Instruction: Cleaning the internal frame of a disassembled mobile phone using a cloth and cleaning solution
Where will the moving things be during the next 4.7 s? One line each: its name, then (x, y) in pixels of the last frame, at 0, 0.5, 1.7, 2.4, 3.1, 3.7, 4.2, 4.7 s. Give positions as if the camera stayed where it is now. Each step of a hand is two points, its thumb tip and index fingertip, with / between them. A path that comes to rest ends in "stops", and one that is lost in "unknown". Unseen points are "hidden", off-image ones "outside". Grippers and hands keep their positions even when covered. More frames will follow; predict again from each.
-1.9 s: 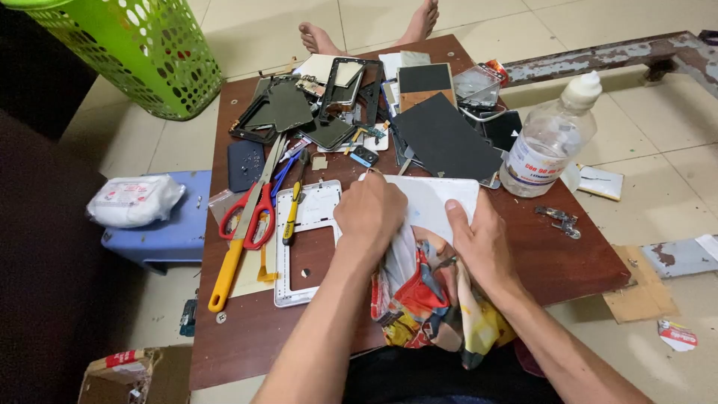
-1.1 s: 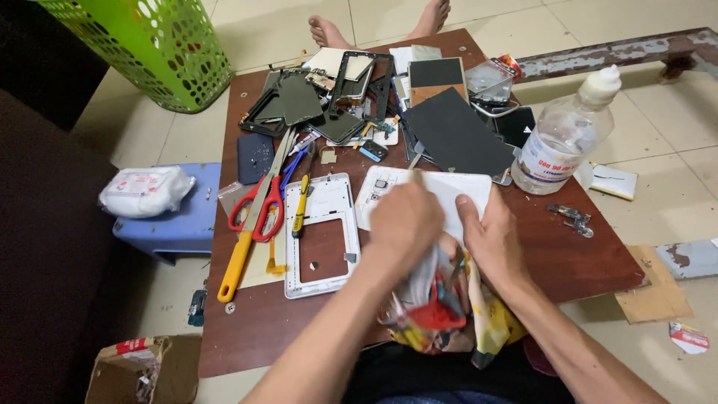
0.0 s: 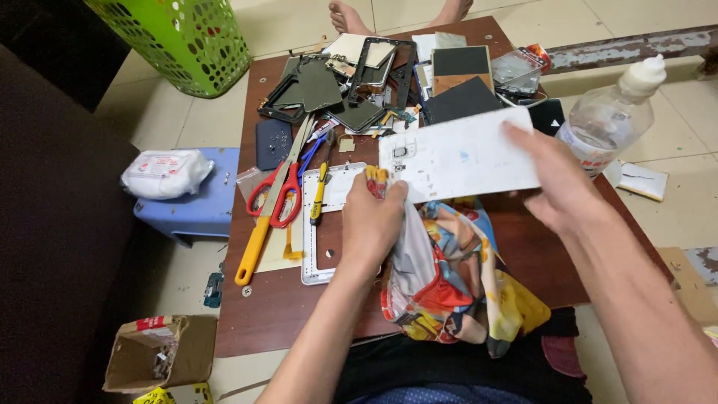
white phone back cover: (459, 155) (493, 156) (473, 156) (468, 157) (462, 165) (461, 162) (457, 163) (454, 167)
colorful patterned cloth: (451, 273) (457, 289) (447, 293) (444, 287) (442, 291) (443, 290) (451, 300) (445, 293)
left hand: (398, 187)/(384, 184) (430, 201)/(411, 169) (415, 205)/(400, 194) (409, 192)/(408, 173) (414, 204)/(411, 186) (414, 205)/(406, 191) (438, 218)/(430, 200) (424, 200)/(413, 187)
right hand: (511, 130)/(496, 137) (453, 169)/(445, 164) (448, 179)/(450, 186) (436, 185)/(441, 194) (430, 190)/(432, 200) (431, 192)/(432, 212) (435, 196)/(440, 220) (433, 197)/(438, 222)

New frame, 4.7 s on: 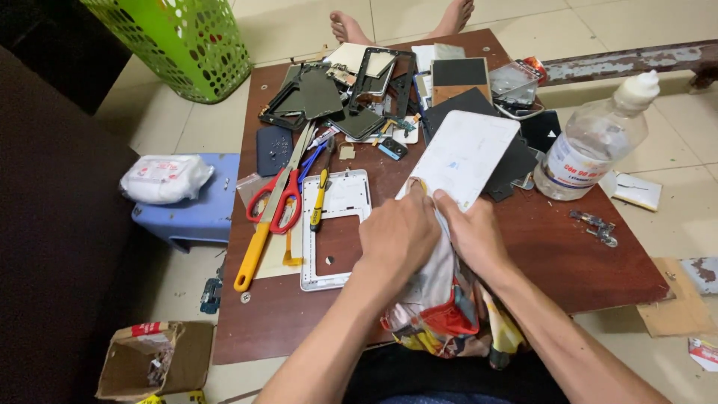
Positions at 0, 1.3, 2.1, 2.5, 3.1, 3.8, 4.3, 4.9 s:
colorful patterned cloth: (447, 296) (451, 303) (451, 303) (446, 300) (448, 301) (461, 317) (457, 312) (459, 308)
left hand: (426, 203)/(416, 190) (449, 203)/(444, 190) (453, 201)/(457, 191) (422, 201)/(433, 189) (444, 207)/(454, 195) (457, 253)/(460, 230) (449, 227)/(453, 203) (454, 230)/(459, 212)
right hand: (435, 201)/(440, 226) (464, 184)/(445, 226) (462, 182)/(444, 225) (465, 184)/(448, 228) (457, 175)/(442, 223) (463, 176)/(441, 212) (469, 172)/(443, 213) (471, 171)/(442, 214)

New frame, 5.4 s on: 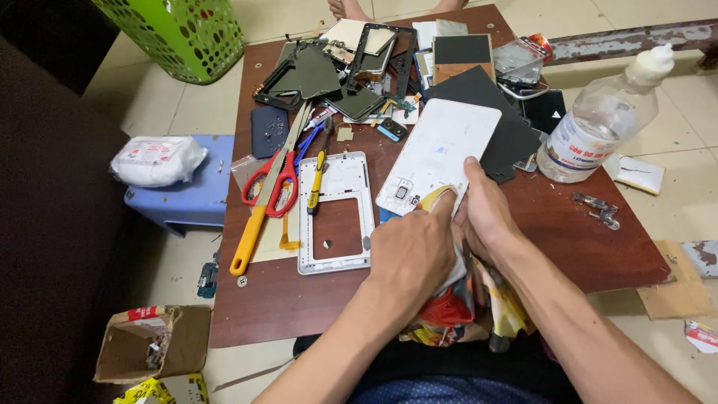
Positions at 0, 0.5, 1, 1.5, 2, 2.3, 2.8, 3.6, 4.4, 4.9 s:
white phone back cover: (439, 162) (438, 157) (435, 162) (434, 161) (436, 161) (443, 158) (471, 151) (423, 159) (438, 143) (477, 140)
colorful patterned cloth: (455, 294) (455, 293) (456, 292) (469, 298) (472, 298) (474, 295) (461, 285) (472, 292) stops
left hand: (442, 221)/(447, 203) (437, 217)/(430, 184) (445, 216)/(434, 183) (461, 243)/(458, 236) (452, 241)/(450, 204) (453, 252)/(456, 242) (433, 214)/(410, 181) (400, 169)/(404, 176) (424, 176)/(430, 178) (447, 188)/(436, 185)
right hand: (463, 151)/(449, 177) (464, 170)/(451, 188) (451, 168)/(439, 186) (458, 166)/(450, 165) (471, 170)/(452, 164) (466, 162)/(458, 158) (497, 155)/(489, 166) (523, 133)/(505, 133) (503, 193)/(504, 212) (514, 155)/(500, 161)

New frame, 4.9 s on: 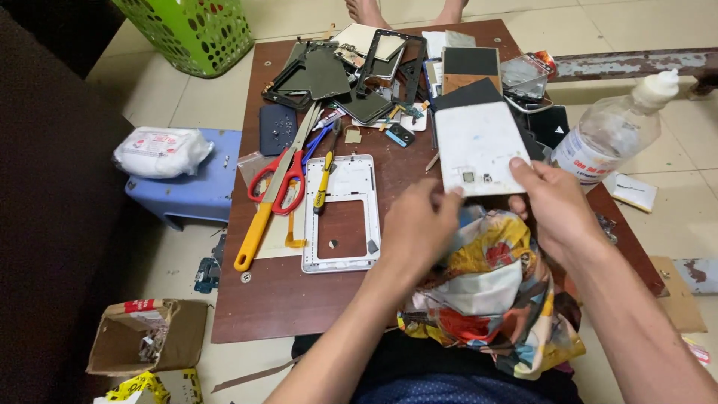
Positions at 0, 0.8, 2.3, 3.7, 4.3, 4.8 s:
white phone back cover: (481, 149) (482, 125) (476, 144) stops
left hand: (452, 193)/(440, 190) (472, 226)/(458, 223) (405, 152)/(388, 142) (433, 167)/(442, 188) (448, 188)/(441, 166) (437, 189)/(437, 186)
right hand: (516, 165)/(502, 171) (518, 142)/(511, 148) (489, 184)/(498, 166) (441, 199)/(447, 177) (468, 181)/(447, 207) (469, 186)/(464, 182)

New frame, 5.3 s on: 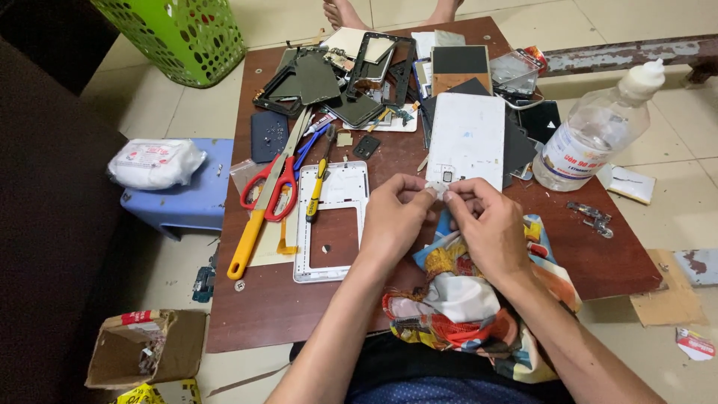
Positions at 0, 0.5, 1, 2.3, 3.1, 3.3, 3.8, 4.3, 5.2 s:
small translucent adhesive film: (439, 191) (435, 195) (439, 190) (458, 200) (483, 200) (482, 200) (482, 199) (476, 195) (490, 207)
left hand: (431, 198)/(431, 192) (435, 201)/(436, 198) (443, 198)/(444, 192) (455, 210)/(458, 208) (480, 213)/(488, 196) (478, 210)/(486, 197) (473, 204)/(480, 197) (463, 199)/(468, 194) (480, 205)/(486, 205)
right hand: (451, 199)/(447, 193) (451, 199)/(446, 201) (498, 181)/(489, 189) (609, 201)/(606, 188) (492, 211)/(491, 206) (488, 211)/(491, 204) (497, 205)/(495, 204) (524, 193)/(518, 191) (502, 210)/(506, 196)

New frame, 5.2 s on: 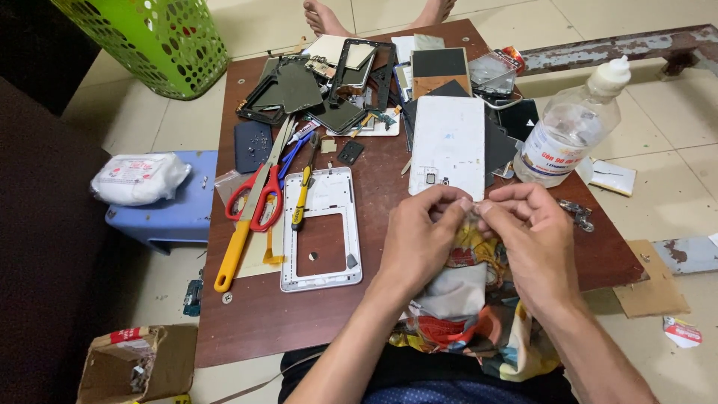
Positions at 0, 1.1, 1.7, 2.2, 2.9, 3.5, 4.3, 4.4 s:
small translucent adhesive film: (472, 209) (459, 204) (458, 208) (460, 209) (457, 208) (461, 208) (449, 203) (448, 202)
left hand: (462, 207)/(468, 207) (451, 207)/(454, 203) (443, 210)/(445, 207) (442, 213)/(445, 209) (451, 214)/(456, 207) (444, 213)/(447, 209) (444, 208)/(443, 205) (446, 206)/(444, 209)
right hand: (484, 211)/(488, 197) (463, 213)/(464, 205) (490, 201)/(487, 200) (478, 207)/(480, 205) (468, 213)/(461, 207) (496, 203)/(493, 200) (548, 205)/(565, 192) (571, 196)/(574, 175)

